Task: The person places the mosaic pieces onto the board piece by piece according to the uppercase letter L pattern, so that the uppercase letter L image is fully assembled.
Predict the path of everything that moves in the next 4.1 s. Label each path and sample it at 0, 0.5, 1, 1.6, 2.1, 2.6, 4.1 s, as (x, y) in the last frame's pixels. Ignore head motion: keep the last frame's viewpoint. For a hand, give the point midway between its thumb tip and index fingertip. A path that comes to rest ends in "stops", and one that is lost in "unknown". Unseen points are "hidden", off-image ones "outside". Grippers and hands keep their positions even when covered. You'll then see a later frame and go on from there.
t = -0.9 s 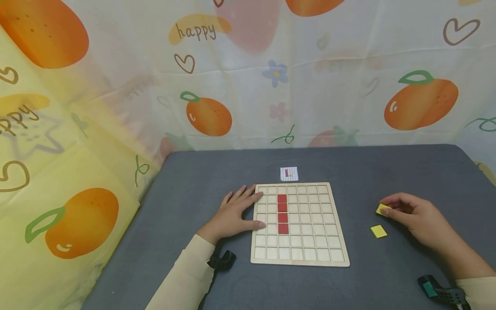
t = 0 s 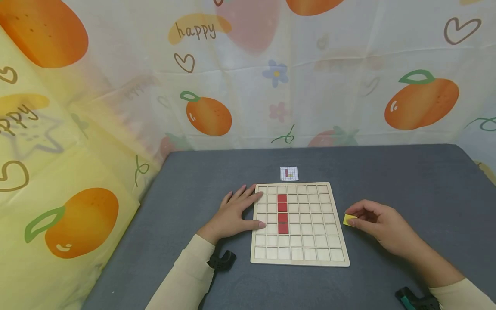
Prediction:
yellow square mosaic tile: (350, 220) (322, 229) (302, 230) (295, 229) stops
right hand: (340, 218) (314, 226) (296, 227) (290, 227) (288, 228) (289, 216) (365, 206)

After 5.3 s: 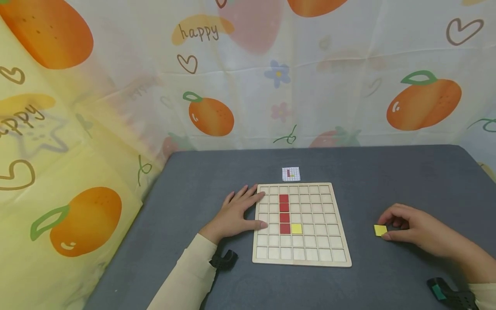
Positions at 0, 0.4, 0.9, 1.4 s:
yellow square mosaic tile: (381, 230) (379, 227) (362, 226) (342, 229)
right hand: (375, 229) (370, 225) (354, 223) (335, 226)

